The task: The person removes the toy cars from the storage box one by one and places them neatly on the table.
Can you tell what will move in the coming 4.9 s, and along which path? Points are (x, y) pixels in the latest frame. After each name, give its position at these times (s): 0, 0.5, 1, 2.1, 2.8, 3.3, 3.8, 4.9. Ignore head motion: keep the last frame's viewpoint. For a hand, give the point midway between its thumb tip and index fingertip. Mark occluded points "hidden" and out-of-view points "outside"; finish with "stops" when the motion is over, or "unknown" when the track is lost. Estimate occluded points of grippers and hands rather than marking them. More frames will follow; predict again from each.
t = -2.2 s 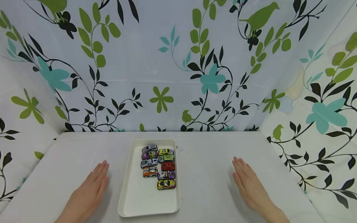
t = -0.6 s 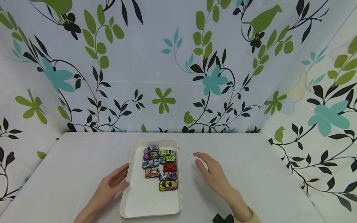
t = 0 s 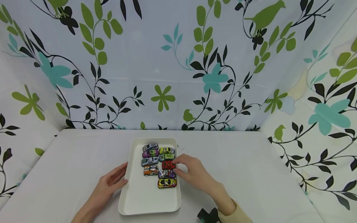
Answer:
yellow and red toy car: (167, 183) (167, 183) (166, 184) (171, 169) (186, 157) (192, 155) stops
right hand: (170, 167) (162, 179) (161, 184) (166, 170) (181, 157) (187, 155) (188, 155) (191, 152)

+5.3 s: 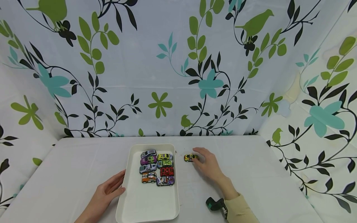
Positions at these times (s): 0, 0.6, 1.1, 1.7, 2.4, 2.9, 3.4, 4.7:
white and purple toy car: (166, 181) (166, 181) (166, 181) (166, 181) (165, 182) (164, 185) (164, 185) (171, 174)
right hand: (190, 155) (182, 156) (175, 161) (163, 175) (161, 182) (161, 184) (160, 185) (167, 174)

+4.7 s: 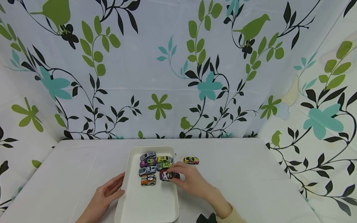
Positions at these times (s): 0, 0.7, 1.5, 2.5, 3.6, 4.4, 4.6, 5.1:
white and purple toy car: (170, 176) (181, 172) (190, 167) (192, 166) stops
right hand: (166, 176) (177, 171) (186, 166) (188, 166) (190, 165) (186, 163) (183, 163) (174, 168)

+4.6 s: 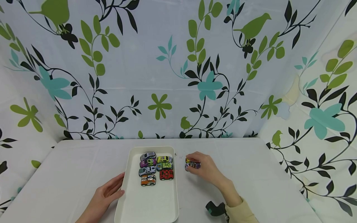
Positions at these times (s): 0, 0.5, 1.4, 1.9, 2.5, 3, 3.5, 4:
red toy car: (166, 175) (166, 175) (166, 175) (166, 176) (166, 178) (165, 179) (166, 174) (175, 174)
right hand: (183, 163) (174, 168) (161, 173) (160, 175) (160, 177) (159, 178) (160, 174) (170, 174)

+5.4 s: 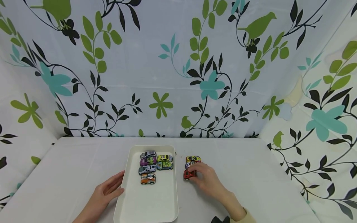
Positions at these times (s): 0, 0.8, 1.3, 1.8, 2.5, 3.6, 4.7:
right hand: (186, 175) (190, 173) (190, 174) (190, 173) (189, 173) (165, 163) (160, 165)

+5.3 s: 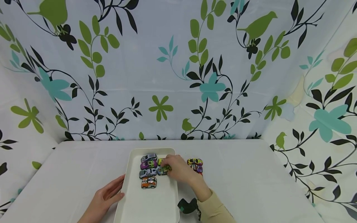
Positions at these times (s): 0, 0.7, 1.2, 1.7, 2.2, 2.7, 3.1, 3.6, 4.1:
green and silver toy car: (165, 170) (166, 166) (169, 168) (178, 169) (189, 166) (199, 161) (209, 160) stops
right hand: (163, 169) (162, 166) (166, 168) (174, 168) (186, 166) (196, 161) (204, 159) (207, 159) (207, 160)

